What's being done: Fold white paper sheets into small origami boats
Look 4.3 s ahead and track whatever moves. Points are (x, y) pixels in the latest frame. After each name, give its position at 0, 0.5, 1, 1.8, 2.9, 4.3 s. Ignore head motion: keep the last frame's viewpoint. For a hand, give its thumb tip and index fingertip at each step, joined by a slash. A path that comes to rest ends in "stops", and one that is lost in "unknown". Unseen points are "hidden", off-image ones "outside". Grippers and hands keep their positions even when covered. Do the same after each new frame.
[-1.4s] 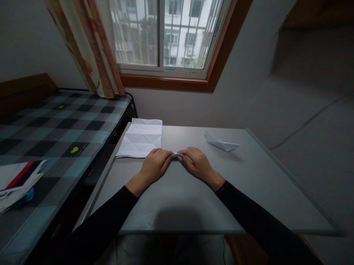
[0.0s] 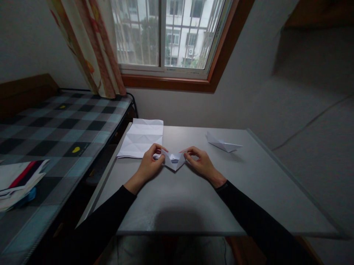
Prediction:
left hand: (164, 156)/(166, 152) (176, 167)/(171, 160) (169, 156)/(169, 159) (171, 154)/(169, 155) (173, 160)/(171, 152) (172, 157)/(166, 160)
right hand: (184, 154)/(182, 155) (183, 156)/(180, 156) (182, 157)/(181, 157) (184, 153)/(189, 156) (182, 156)/(184, 154) (179, 162)/(182, 165)

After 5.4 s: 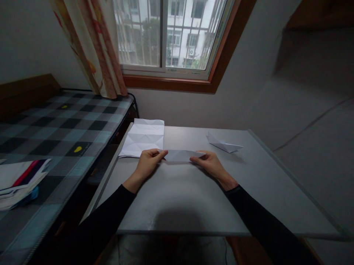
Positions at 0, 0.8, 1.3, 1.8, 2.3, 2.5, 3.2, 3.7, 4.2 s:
white origami paper boat: (180, 156) (186, 159) (191, 153) (216, 147) (215, 151) (215, 152) (220, 152) (224, 153) (224, 153)
left hand: (169, 152)/(166, 159) (163, 160)/(172, 151) (163, 156)/(169, 149) (164, 155)/(168, 149) (164, 155)/(168, 150) (164, 156)/(168, 151) (164, 156)/(168, 151) (161, 157)/(160, 145) (156, 156)/(157, 152)
right hand: (190, 158)/(192, 160) (199, 164)/(197, 156) (209, 155)/(208, 154) (232, 152)/(233, 150) (227, 157)/(225, 149) (226, 156)/(224, 153) (228, 155)/(228, 153) (205, 165)/(200, 157) (180, 166)/(176, 153)

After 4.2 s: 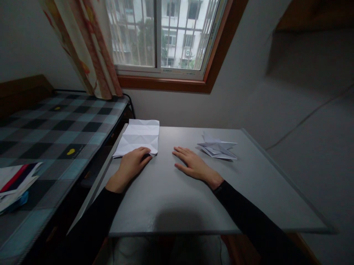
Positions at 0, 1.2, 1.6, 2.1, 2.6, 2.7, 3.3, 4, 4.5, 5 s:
creased white paper sheet: (139, 138) (139, 139) (139, 139) (138, 140) (140, 141) (142, 142) (164, 152) (170, 150) (169, 151) (171, 145)
left hand: (151, 157)/(152, 152) (149, 156)/(151, 156) (147, 156)/(150, 156) (149, 155)/(150, 153) (153, 156)/(153, 157) (157, 158)/(157, 158) (175, 178)/(178, 173) (164, 161)/(162, 155) (155, 146)/(152, 139) (158, 143)/(155, 134)
right hand: (175, 166)/(171, 153) (177, 165)/(172, 153) (177, 165)/(172, 153) (177, 165)/(172, 153) (177, 165)/(173, 151) (177, 164)/(175, 147) (184, 160)/(177, 159) (186, 157)/(180, 152) (185, 158)/(181, 152) (189, 147)/(191, 137)

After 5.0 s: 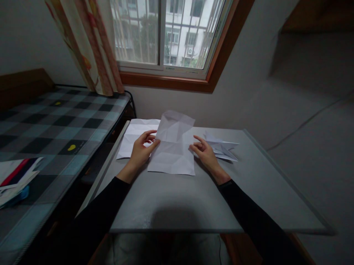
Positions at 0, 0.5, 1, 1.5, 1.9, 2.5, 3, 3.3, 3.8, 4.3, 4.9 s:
creased white paper sheet: (173, 144) (181, 154) (174, 162) (173, 164) (174, 164) (176, 163) (175, 150) (174, 150) (172, 151) stops
left hand: (160, 141)/(156, 132) (155, 140)/(155, 140) (153, 156)/(160, 157) (165, 162)/(169, 153) (161, 161)/(167, 158) (158, 165)/(164, 160) (160, 154)/(155, 153) (158, 156)/(162, 144) (163, 160)/(168, 151) (162, 162)/(166, 151) (157, 161)/(163, 157)
right hand: (190, 146)/(193, 136) (202, 144)/(199, 142) (195, 158)/(186, 158) (175, 170)/(173, 151) (182, 158)/(181, 143) (185, 156)/(184, 144) (199, 148)/(188, 146) (186, 155)/(191, 135) (173, 162)/(172, 148) (185, 156)/(186, 144) (185, 158)/(183, 149)

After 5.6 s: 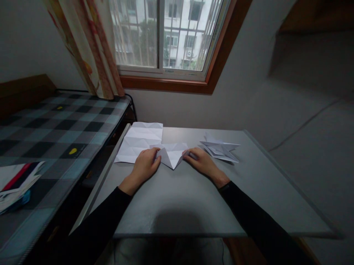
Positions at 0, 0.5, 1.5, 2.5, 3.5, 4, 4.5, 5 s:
left hand: (159, 157)/(160, 152) (167, 161)/(167, 158) (163, 156)/(156, 143) (163, 157)/(162, 156) (158, 155)/(154, 142) (159, 157)/(155, 143) (162, 158)/(155, 157) (162, 151)/(159, 152)
right hand: (184, 157)/(183, 154) (178, 157)/(172, 153) (181, 156)/(181, 144) (184, 157)/(184, 159) (186, 156)/(183, 145) (183, 159)/(183, 146) (181, 161)/(182, 147) (185, 155)/(186, 151)

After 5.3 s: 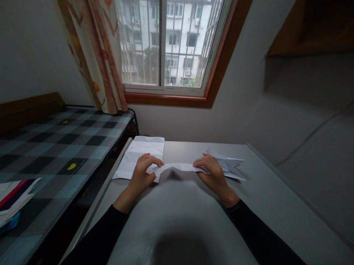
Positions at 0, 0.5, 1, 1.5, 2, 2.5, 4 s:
left hand: (160, 168)/(160, 168) (157, 183)/(165, 178) (163, 175)/(161, 178) (161, 175)/(162, 171) (161, 175)/(163, 170) (160, 175)/(163, 169) (160, 174)/(161, 174)
right hand: (198, 167)/(194, 168) (193, 178)/(187, 178) (188, 173)/(186, 172) (188, 172)/(184, 166) (187, 172)/(182, 166) (187, 175)/(184, 164) (192, 170)/(191, 171)

